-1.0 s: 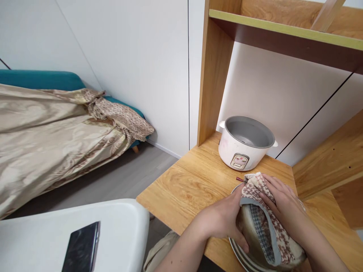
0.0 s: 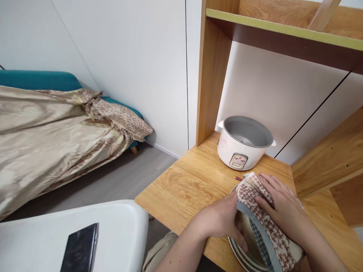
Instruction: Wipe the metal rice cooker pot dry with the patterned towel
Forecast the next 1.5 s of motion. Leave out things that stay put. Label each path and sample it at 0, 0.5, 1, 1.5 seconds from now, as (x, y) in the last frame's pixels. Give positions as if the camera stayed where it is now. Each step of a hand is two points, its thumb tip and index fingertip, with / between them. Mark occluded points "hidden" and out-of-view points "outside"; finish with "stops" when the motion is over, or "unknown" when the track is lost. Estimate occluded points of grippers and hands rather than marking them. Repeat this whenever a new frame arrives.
left hand: (246, 260)/(254, 186) (246, 260)/(254, 187) (245, 260)/(257, 193) (246, 259)/(252, 183)

